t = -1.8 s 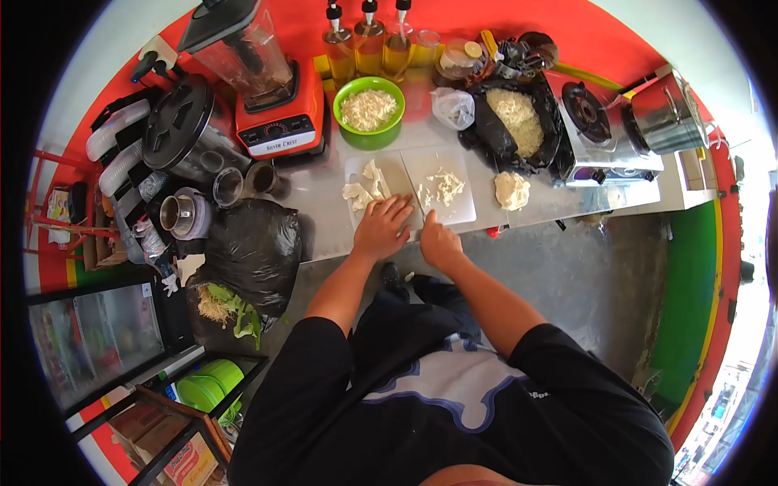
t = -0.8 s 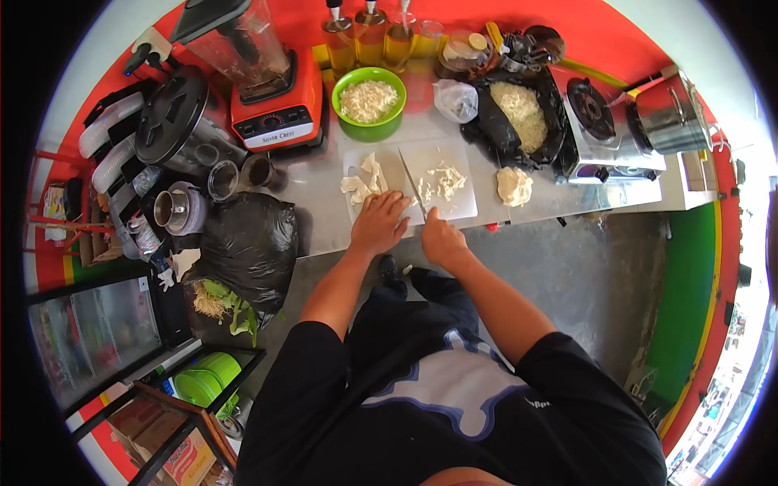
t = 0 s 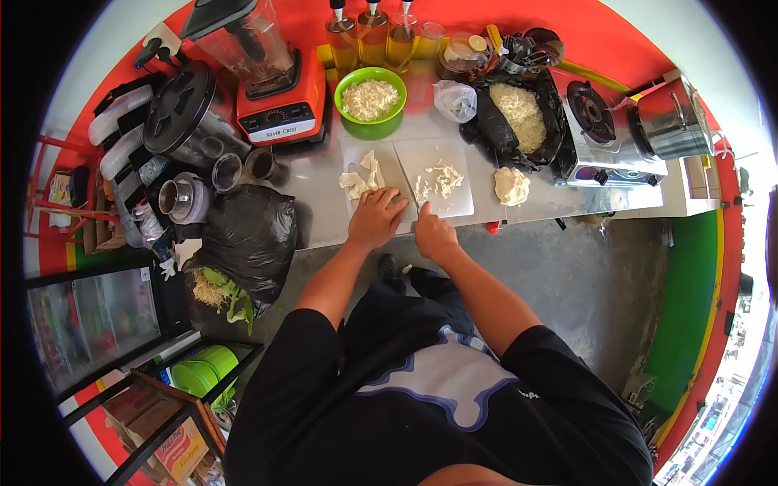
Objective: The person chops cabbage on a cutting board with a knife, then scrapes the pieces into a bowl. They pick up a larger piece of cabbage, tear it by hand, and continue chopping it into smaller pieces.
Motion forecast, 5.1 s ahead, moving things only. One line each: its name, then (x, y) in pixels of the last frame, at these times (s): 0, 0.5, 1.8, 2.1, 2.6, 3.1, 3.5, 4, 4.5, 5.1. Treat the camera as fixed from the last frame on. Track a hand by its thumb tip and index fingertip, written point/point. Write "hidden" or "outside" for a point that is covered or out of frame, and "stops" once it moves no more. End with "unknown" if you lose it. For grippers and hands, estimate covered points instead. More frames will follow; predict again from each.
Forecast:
kitchen knife: (407, 180) (405, 179) (417, 179) (411, 182) (406, 180) (407, 187) (405, 182) (404, 184) (405, 183) (436, 178)
long pale cabbage strip: hidden hidden hidden hidden (375, 172) (375, 172) (375, 172) (375, 172) (380, 189) (376, 172)
left hand: (399, 211)/(405, 198) (399, 211)/(405, 198) (400, 211)/(406, 198) (407, 204)/(407, 199) (408, 200)/(407, 199) (407, 198)/(404, 199) (407, 200)/(405, 201) (405, 197)/(402, 196) (371, 182)/(373, 176) (398, 198)/(396, 189)
right hand: (424, 222)/(429, 212) (421, 224)/(426, 212) (430, 222)/(439, 208) (428, 223)/(434, 212) (429, 220)/(433, 207) (432, 230)/(434, 213) (429, 224)/(432, 207) (425, 228)/(428, 213) (424, 222)/(431, 209) (446, 219)/(455, 206)

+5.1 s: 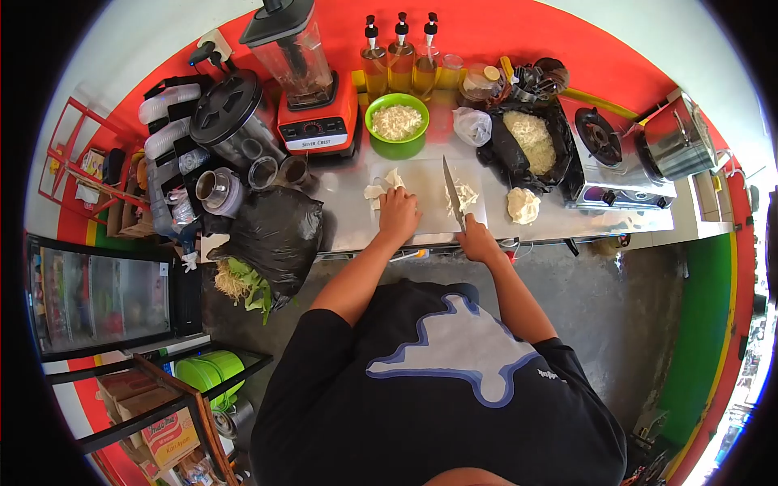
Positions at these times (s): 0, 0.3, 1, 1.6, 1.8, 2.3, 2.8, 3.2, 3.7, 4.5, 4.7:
kitchen knife: (453, 194) (440, 200) (446, 207) (435, 202) (434, 204) (432, 198) (431, 198) (429, 197) (448, 199) (430, 204) (430, 203)
long pale cabbage strip: (399, 186) (425, 198) (412, 207) (426, 211) (426, 212) (427, 213) (428, 211) (425, 212) stops
left hand: (418, 210)/(416, 202) (418, 213)/(432, 201) (409, 211)/(416, 202) (425, 221)/(432, 211) (423, 223)/(431, 211) (424, 221)/(429, 211) (420, 219)/(426, 209) (421, 217)/(424, 209) (420, 219)/(421, 213) stops
right hand: (461, 232)/(469, 221) (459, 238)/(465, 226) (459, 247)/(466, 234) (450, 244)/(457, 233) (450, 246)/(455, 233) (446, 237)/(452, 221) (448, 236)/(452, 226) (444, 238)/(450, 226) (451, 238)/(463, 230) (446, 239)/(453, 228) (445, 243)/(451, 232)

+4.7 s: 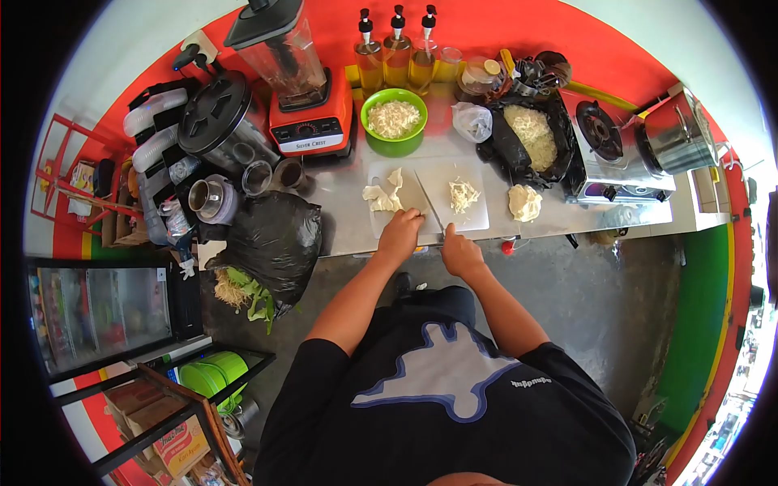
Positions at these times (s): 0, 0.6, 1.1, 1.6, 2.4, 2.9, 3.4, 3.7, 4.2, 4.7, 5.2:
left hand: (413, 226)/(423, 217) (411, 227)/(422, 221) (415, 225)/(419, 224) (415, 222)/(421, 221) (423, 218)/(428, 214) stops
right hand: (447, 244)/(453, 232) (444, 236)/(449, 224) (440, 240)/(446, 227) (432, 239)/(437, 229) (446, 232)/(454, 220) (449, 237)/(456, 229) (442, 231)/(448, 220) (441, 231)/(447, 220) (442, 232)/(448, 225) stops

